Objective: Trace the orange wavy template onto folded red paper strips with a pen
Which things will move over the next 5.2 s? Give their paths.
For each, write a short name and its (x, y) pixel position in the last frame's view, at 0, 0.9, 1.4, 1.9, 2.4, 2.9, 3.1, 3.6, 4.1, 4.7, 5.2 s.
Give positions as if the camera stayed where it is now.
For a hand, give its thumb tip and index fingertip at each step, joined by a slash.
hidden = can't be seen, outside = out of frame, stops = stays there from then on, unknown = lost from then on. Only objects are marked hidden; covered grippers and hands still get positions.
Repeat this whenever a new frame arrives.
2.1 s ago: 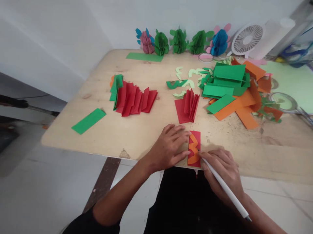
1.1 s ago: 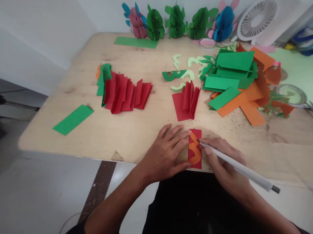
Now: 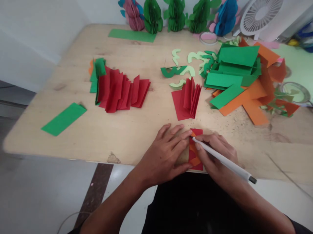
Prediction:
white pen: (224, 159) (229, 168) (232, 169) (230, 157) (228, 158) (231, 158) (234, 158) (234, 159) (230, 157) (229, 154) (234, 188)
right hand: (199, 145)/(195, 143) (203, 149)/(200, 149) (205, 150)/(202, 151) (201, 147)/(200, 149) (200, 147)/(197, 148) (201, 147)/(201, 149) (204, 147)/(202, 149) (205, 146)/(203, 148) (203, 143)/(200, 144) (202, 143)/(199, 142) (209, 165)/(201, 156)

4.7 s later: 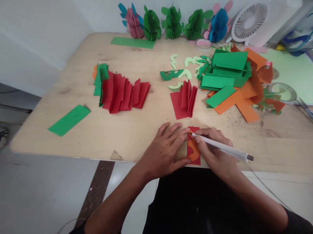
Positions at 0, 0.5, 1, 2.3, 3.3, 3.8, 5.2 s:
white pen: (222, 147) (227, 176) (220, 179) (227, 164) (226, 168) (230, 172) (236, 170)
left hand: (192, 160)/(191, 137) (192, 161)/(189, 143) stops
right hand: (198, 138)/(195, 138) (205, 157)/(197, 150) (202, 158)/(197, 153) (198, 151)/(195, 151) (199, 152)/(196, 153) (203, 155)/(199, 156) (203, 156)/(202, 157)

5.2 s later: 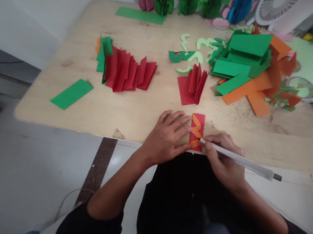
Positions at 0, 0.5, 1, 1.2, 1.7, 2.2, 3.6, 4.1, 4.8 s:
white pen: (240, 159) (231, 157) (230, 156) (231, 156) (237, 155) (236, 156) (253, 162) (248, 166) (249, 164)
right hand: (206, 143)/(205, 144) (201, 144)/(199, 146) (200, 144)/(198, 147) (202, 144)/(199, 147) (206, 142)/(204, 145) (206, 142)/(204, 145) (223, 142)/(218, 134) (225, 144)/(219, 137) (235, 147)/(227, 138)

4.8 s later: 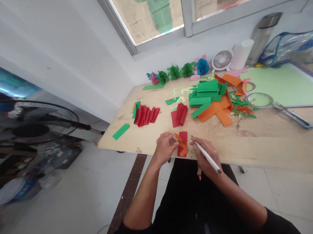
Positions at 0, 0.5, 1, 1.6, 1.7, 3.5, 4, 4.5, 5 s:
white pen: (207, 157) (216, 156) (224, 158) (224, 160) (224, 160) hidden (223, 160) (224, 154) (222, 154)
orange wavy paper template: (182, 145) (194, 143) (202, 141) stops
folded red paper strip: (183, 144) (183, 143) (175, 136) (160, 122) (159, 123) hidden (148, 116) stops
left hand: (177, 142)/(177, 145) (185, 142)/(184, 138) (172, 145)/(174, 137) (158, 125)/(161, 123) (158, 125)/(160, 123) unknown
right hand: (195, 145)/(190, 141) (199, 143)/(199, 141) (207, 145)/(208, 141) stops

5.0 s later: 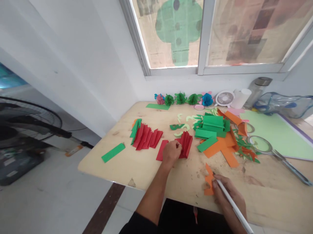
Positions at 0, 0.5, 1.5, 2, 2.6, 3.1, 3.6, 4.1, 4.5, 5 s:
white pen: (234, 206) (234, 207) (231, 202) (216, 194) (215, 190) (208, 193) (213, 193) (218, 192) (220, 192) (220, 193)
orange wavy paper template: (209, 179) (209, 179) (205, 178) (196, 177) (198, 163) stops
folded red paper strip: (181, 146) (176, 150) (188, 177) (189, 178) (190, 177) (192, 174) (192, 170) (194, 173) (195, 174) (195, 176)
left hand: (180, 144)/(180, 149) (175, 155)/(175, 160) (184, 174)/(185, 171) (187, 170)/(188, 174) (189, 172)/(188, 173) (193, 173)/(193, 177) (200, 173)/(196, 172) stops
right hand: (213, 183)/(213, 180) (212, 182)/(213, 178) (209, 180)/(210, 177) (200, 177)/(199, 172) (206, 176)/(205, 168) (198, 181)/(198, 168) (198, 179)/(200, 166) (199, 177)/(202, 166) stops

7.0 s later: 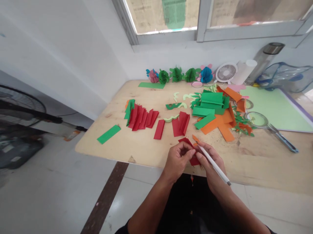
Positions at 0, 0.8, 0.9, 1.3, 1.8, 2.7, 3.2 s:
white pen: (214, 164) (236, 162) (244, 162) (247, 164) (248, 165) (228, 160) (195, 165)
folded red paper strip: (191, 151) (208, 148) (216, 147) (219, 148) (218, 149) (205, 146) (185, 145)
folded red paper strip: hidden (188, 142) (189, 131) (195, 124) (193, 123) (190, 115) (190, 115)
left hand: (196, 151)/(194, 154) (185, 138)/(183, 142) (184, 128)/(182, 132) (191, 131)/(193, 119) (192, 133)/(194, 122) (193, 137)/(190, 127) (185, 138)/(186, 125)
right hand: (197, 154)/(198, 144) (215, 144)/(216, 142) (222, 143)/(223, 140) (226, 144)/(226, 142) (226, 145)/(226, 143) (212, 141)/(212, 139) (189, 157)/(186, 146)

